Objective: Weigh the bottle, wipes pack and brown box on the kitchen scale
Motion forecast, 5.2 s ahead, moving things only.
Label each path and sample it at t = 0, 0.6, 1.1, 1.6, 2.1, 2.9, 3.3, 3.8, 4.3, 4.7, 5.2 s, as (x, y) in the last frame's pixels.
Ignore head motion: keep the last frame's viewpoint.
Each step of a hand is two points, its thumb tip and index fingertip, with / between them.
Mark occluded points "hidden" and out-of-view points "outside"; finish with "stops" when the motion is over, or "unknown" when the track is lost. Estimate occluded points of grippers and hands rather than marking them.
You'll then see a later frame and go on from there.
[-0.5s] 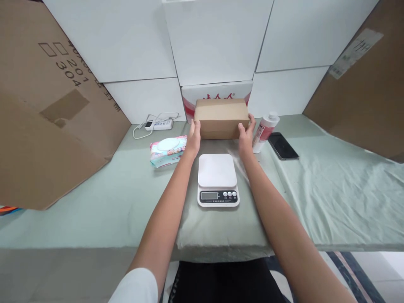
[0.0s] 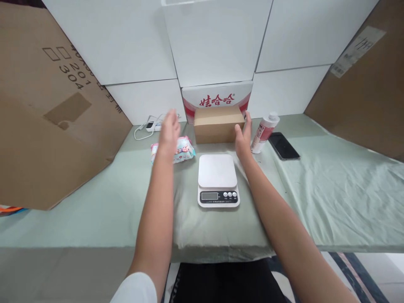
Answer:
colorful wet wipes pack: (173, 151) (170, 151) (172, 151) (171, 151) (198, 155) (216, 164) (216, 164) (217, 165) (217, 164) (216, 164) (213, 161)
left hand: (171, 109)/(176, 108) (164, 145)/(156, 141) (158, 146)/(156, 136) (167, 163)/(155, 140) (190, 169)/(183, 144) (204, 180)/(197, 147) (200, 180)/(193, 147) (199, 181)/(192, 149) (191, 182)/(187, 147) (198, 184)/(191, 149) (199, 178)/(189, 144)
right hand: (237, 124)/(243, 110) (188, 158)/(179, 135) (185, 158)/(179, 138) (184, 156)/(178, 137) (206, 155)/(208, 138) (231, 176)/(232, 156) (233, 177)/(233, 156) (235, 176)/(234, 154) (245, 171)/(249, 143) (231, 180)/(231, 149) (227, 171)/(228, 144)

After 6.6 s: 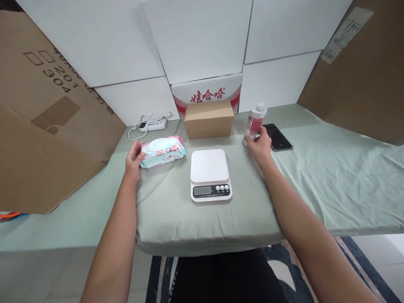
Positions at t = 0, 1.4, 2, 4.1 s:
white bottle with red label: (254, 124) (206, 147) stops
left hand: (144, 152)/(138, 141) (141, 150)/(136, 141) (139, 148)/(137, 141) (186, 115)/(185, 110)
right hand: (242, 135)/(252, 128) (236, 146)/(233, 144) (230, 146)/(227, 149) (222, 119)/(230, 113)

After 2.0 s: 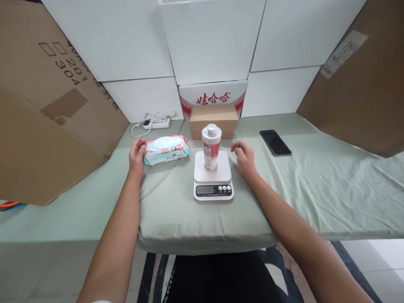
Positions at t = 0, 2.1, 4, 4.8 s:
brown cardboard box: (214, 120) (214, 122) (217, 111) (214, 123)
white bottle with red label: (211, 148) (211, 148) (211, 148) (259, 130)
left hand: (145, 145)/(142, 137) (193, 116)/(192, 111) (195, 121)/(191, 111) (128, 139)/(121, 128)
right hand: (234, 148)/(232, 151) (228, 122)/(235, 117) (235, 123)/(244, 107) (251, 136)/(268, 127)

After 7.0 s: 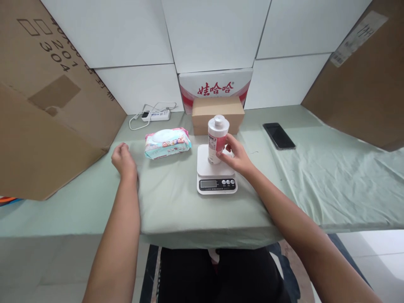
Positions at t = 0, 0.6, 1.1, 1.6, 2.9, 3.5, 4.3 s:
colorful wet wipes pack: (168, 143) (168, 143) (168, 143) (166, 143) (214, 151) stops
white bottle with red label: (217, 141) (256, 117) (265, 121) stops
right hand: (215, 153)/(215, 139) (243, 130)/(250, 121) (258, 125)/(280, 112) (181, 152)/(177, 126) (223, 162)/(227, 137) (254, 142)/(247, 133) (250, 148)/(259, 153)

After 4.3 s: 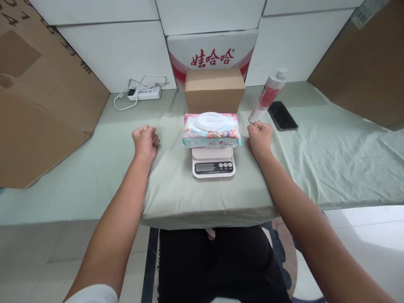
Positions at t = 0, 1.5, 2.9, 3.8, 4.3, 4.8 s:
left hand: (159, 132)/(143, 138) (148, 125)/(137, 137) (145, 124)/(138, 136) (160, 119)/(150, 132) (167, 122)/(165, 132) (174, 135)/(177, 121)
right hand: (250, 129)/(260, 133) (246, 128)/(256, 133) (247, 128)/(256, 131) (245, 122)/(255, 130) (244, 126)/(255, 133) (240, 127)/(251, 138)

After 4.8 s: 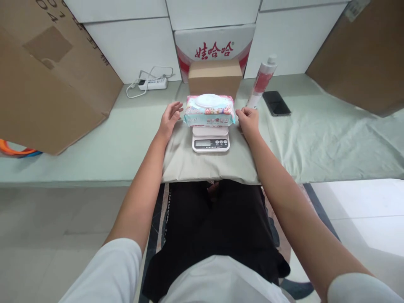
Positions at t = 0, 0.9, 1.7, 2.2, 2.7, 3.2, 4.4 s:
colorful wet wipes pack: (210, 110) (210, 110) (210, 108) (235, 116) (271, 125) (267, 124) (267, 124)
white bottle with red label: (262, 82) (262, 82) (262, 82) (262, 82) (262, 82) (262, 82) (213, 95)
left hand: (178, 111)/(181, 103) (195, 121)/(190, 100) (194, 121)/(190, 95) (225, 129)/(211, 95) (261, 140)/(255, 116) (175, 98)/(177, 97) (166, 106)/(169, 108)
right hand: (236, 110)/(245, 119) (221, 115)/(227, 94) (224, 117)/(229, 95) (254, 126)/(257, 104) (287, 120)/(284, 112) (259, 88)/(264, 82) (231, 115)/(237, 95)

